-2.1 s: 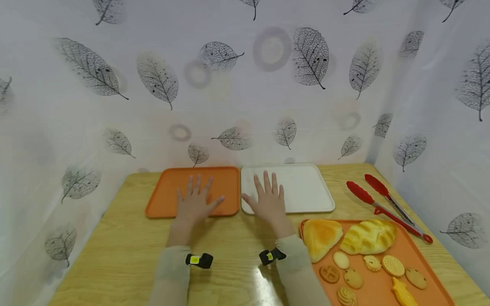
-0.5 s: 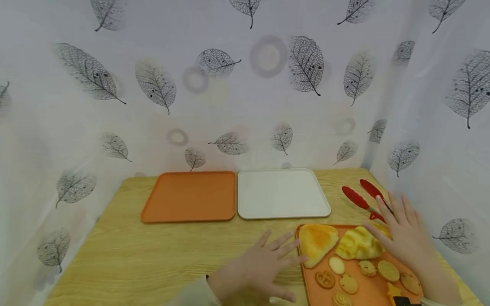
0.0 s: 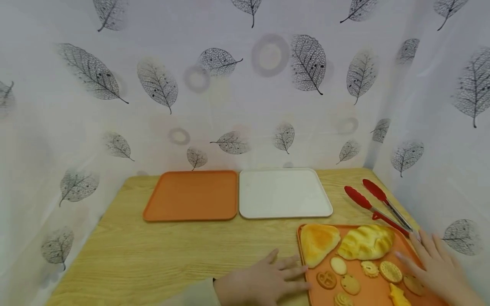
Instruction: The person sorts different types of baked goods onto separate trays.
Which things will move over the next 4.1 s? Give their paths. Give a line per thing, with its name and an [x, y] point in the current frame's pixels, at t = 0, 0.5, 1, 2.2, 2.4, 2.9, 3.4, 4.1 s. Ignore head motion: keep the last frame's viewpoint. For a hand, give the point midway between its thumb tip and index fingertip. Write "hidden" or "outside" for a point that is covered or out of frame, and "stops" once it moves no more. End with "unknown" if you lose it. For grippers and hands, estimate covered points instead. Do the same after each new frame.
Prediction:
orange tray: [373, 272] [370, 271] [344, 270] [278, 263] [270, 260] [254, 260] stops
left hand: [304, 300] [304, 301] [279, 301] [218, 288] [209, 285] [191, 281] [195, 267] [197, 262]

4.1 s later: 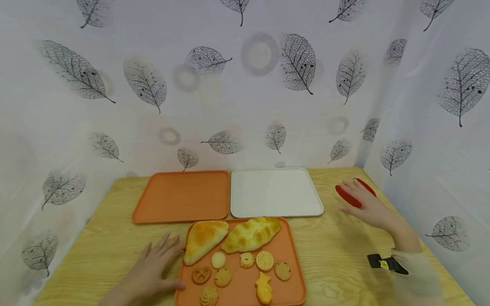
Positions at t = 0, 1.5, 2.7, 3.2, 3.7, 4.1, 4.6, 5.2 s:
red kitchen tongs: [365, 201] [376, 209] [359, 193] [334, 198] [307, 216] [302, 222] [301, 221] [309, 212]
long ridged bread: [252, 234] [252, 234] [252, 234] [252, 234] [252, 234] [252, 234] [253, 235] [260, 223]
right hand: [339, 197] [374, 209] [360, 193] [335, 198] [311, 214] [304, 221] [300, 219] [310, 210]

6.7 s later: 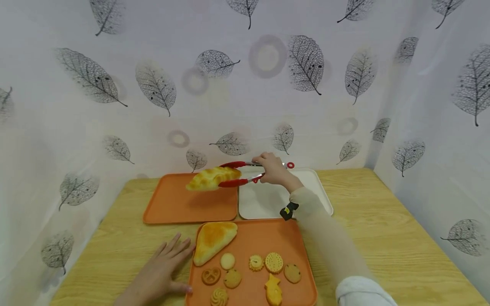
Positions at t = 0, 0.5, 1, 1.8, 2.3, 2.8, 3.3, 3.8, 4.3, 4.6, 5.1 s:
red kitchen tongs: [256, 172] [245, 176] [245, 175] [261, 196] [257, 215] [250, 216] [252, 214] [265, 197] [254, 189] [251, 192] [246, 192]
triangular bread: [214, 240] [214, 240] [214, 240] [214, 240] [214, 240] [214, 240] [212, 237] [222, 212] [213, 205] [212, 205] [208, 201]
right hand: [256, 171] [244, 175] [243, 175] [261, 194] [257, 210] [254, 208] [255, 208] [266, 192] [255, 188] [251, 190] [247, 191]

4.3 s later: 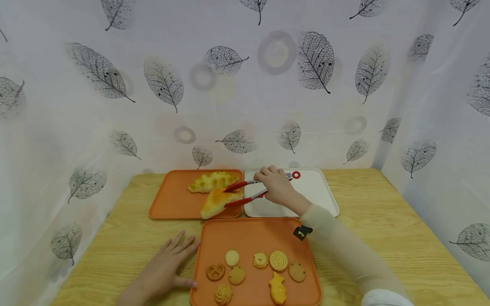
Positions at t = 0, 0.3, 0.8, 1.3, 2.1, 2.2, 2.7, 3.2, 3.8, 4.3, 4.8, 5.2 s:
red kitchen tongs: [260, 188] [257, 190] [252, 190] [258, 189] [309, 208] [316, 214] [327, 244] [323, 249] [323, 229] [329, 209] [339, 194] [343, 187]
round patterned biscuit: [278, 261] [278, 261] [278, 261] [278, 261] [278, 261] [278, 261] [278, 261] [278, 260] [277, 230] [286, 202] [300, 184] [306, 179]
right hand: [261, 186] [257, 189] [253, 189] [261, 188] [311, 208] [317, 214] [329, 243] [325, 246] [324, 229] [329, 208] [340, 194] [342, 187]

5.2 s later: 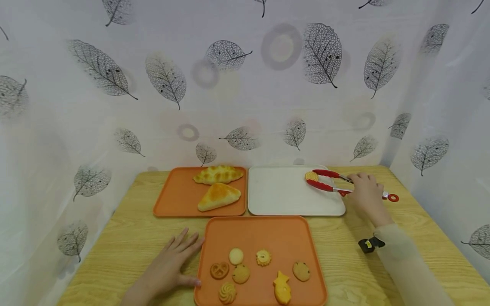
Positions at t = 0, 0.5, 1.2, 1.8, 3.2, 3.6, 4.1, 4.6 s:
red kitchen tongs: [350, 185] [351, 183] [355, 189] [356, 224] [349, 260] [351, 254] [362, 226] [361, 207]
chocolate chip cookie: [301, 271] [301, 271] [301, 271] [301, 271] [301, 270] [301, 263] [309, 228] [314, 204]
right hand: [349, 186] [351, 181] [354, 189] [357, 225] [352, 257] [353, 251] [363, 226] [361, 206]

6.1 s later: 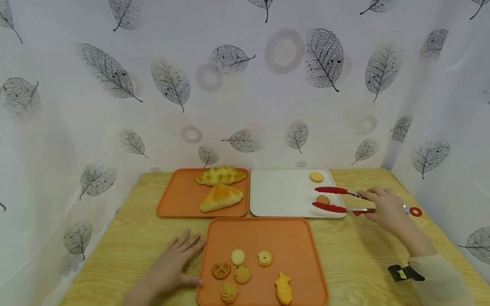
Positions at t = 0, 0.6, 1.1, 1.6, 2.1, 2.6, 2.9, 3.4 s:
red kitchen tongs: [362, 203] [328, 221] [312, 240] [304, 243] [302, 240] [306, 224] [312, 211] [321, 194]
small scalloped cookie: [265, 258] [265, 258] [265, 258] [265, 258] [264, 255] [266, 233] [271, 216] [281, 193]
right hand: [361, 204] [330, 220] [314, 236] [307, 240] [304, 237] [308, 221] [314, 210] [321, 195]

